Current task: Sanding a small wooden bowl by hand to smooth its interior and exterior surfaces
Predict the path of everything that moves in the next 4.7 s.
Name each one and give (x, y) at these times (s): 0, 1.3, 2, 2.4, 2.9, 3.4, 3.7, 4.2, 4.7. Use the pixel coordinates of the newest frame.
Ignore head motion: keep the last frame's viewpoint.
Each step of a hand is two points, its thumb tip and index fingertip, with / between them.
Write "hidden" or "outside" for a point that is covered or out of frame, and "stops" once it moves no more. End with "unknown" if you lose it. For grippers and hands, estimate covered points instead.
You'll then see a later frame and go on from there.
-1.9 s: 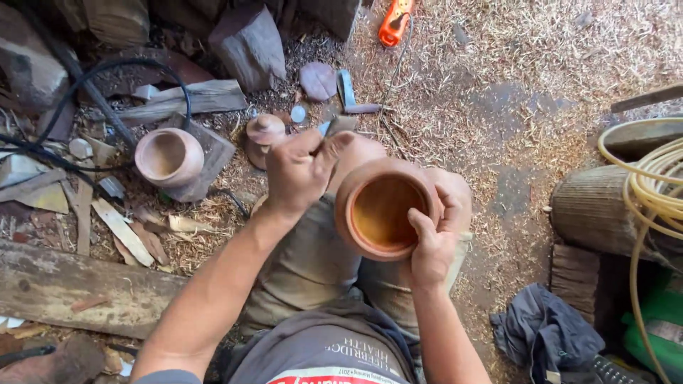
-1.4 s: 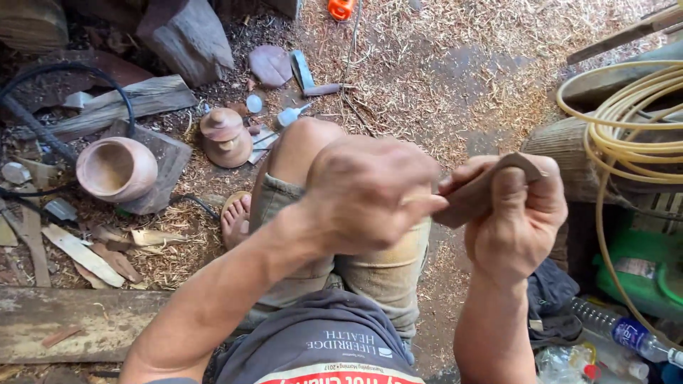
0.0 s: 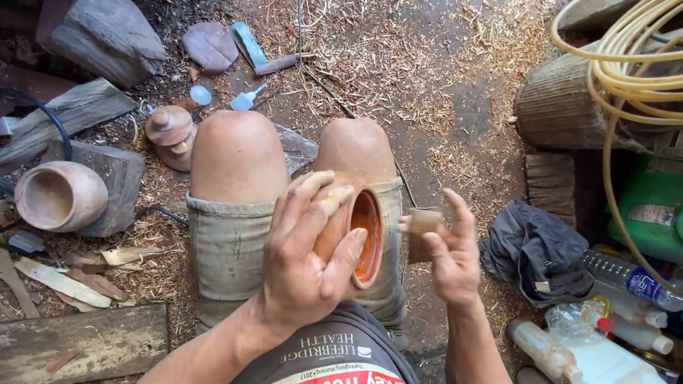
reddish-brown wooden bowl: (347, 237) (345, 238) (308, 236) (293, 240) (305, 221) (307, 248) (303, 249) (297, 282) (313, 306)
piece of brown sandpaper: (424, 234) (389, 218) (393, 241) (369, 243) (358, 200) (352, 213) (346, 208) (350, 257) (354, 262)
left hand: (358, 235)/(347, 190) (368, 217)/(364, 182) (295, 215)/(313, 171) (306, 275)/(288, 212) (329, 238)/(319, 176) (339, 236)/(329, 187) (333, 237)/(326, 187) (333, 252)/(335, 220) (332, 270)/(329, 255)
right hand: (427, 232)/(437, 197) (372, 211)/(382, 218) (401, 221)/(386, 204) (371, 231)/(374, 227) (350, 201)/(359, 194) (336, 215)/(351, 224) (334, 212)/(347, 217) (334, 248)/(357, 264) (347, 266)/(364, 273)

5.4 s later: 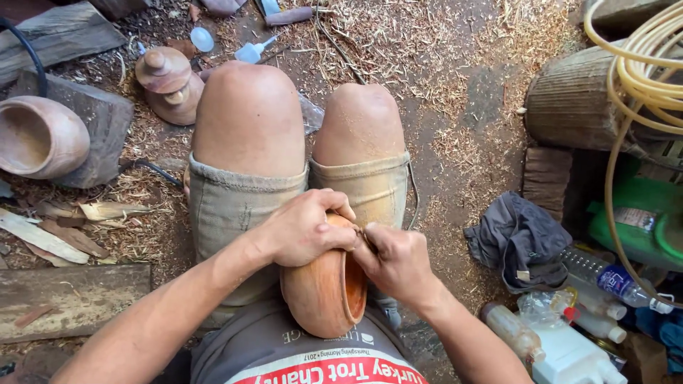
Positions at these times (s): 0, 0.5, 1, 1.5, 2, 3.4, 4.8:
reddish-brown wooden bowl: (324, 279) (334, 259) (338, 279) (342, 278) (340, 277) (349, 290) (343, 289)
piece of brown sandpaper: (366, 239) (367, 253) (380, 274) (381, 261) (382, 264) (388, 273) (379, 257)
left hand: (355, 240)/(351, 227) (351, 268)/(342, 236) (354, 291)/(346, 222) (365, 284)/(351, 220) (363, 282)/(353, 220) (369, 272)/(358, 231) (364, 316)/(378, 244)
right hand: (352, 241)/(376, 254) (355, 259)/(378, 267) (372, 270)/(390, 284) (371, 262)/(386, 271) (373, 261)/(394, 279) (379, 273)/(396, 286) (375, 260)/(388, 276)

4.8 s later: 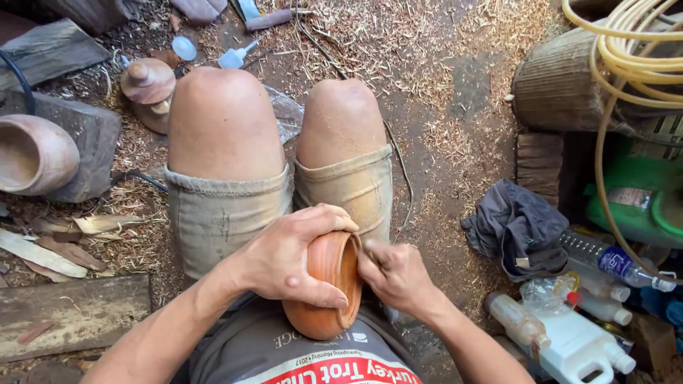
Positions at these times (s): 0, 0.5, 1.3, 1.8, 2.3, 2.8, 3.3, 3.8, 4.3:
reddish-brown wooden bowl: (324, 282) (321, 282) (323, 269) (327, 255) (317, 277) (321, 281) (310, 275) (317, 280) (326, 263)
piece of brown sandpaper: (366, 251) (363, 239) (365, 251) (364, 246) (361, 244) (356, 229) (361, 244) (359, 235) (364, 246)
left hand: (346, 307)/(359, 235) (341, 300)/(354, 236) (350, 304)/(332, 238) (332, 280)/(341, 207) (328, 261)/(347, 197) (333, 263)/(352, 210) (322, 254)/(365, 205) (346, 257)/(393, 194) (358, 305)/(322, 217)
right hand: (363, 254)/(376, 269) (361, 253)/(374, 267) (357, 254)/(377, 269) (356, 250)/(370, 257) (356, 246)/(373, 258) (350, 233)/(367, 246) (348, 249)/(371, 259) (352, 242)/(370, 254) (361, 252)/(378, 261)

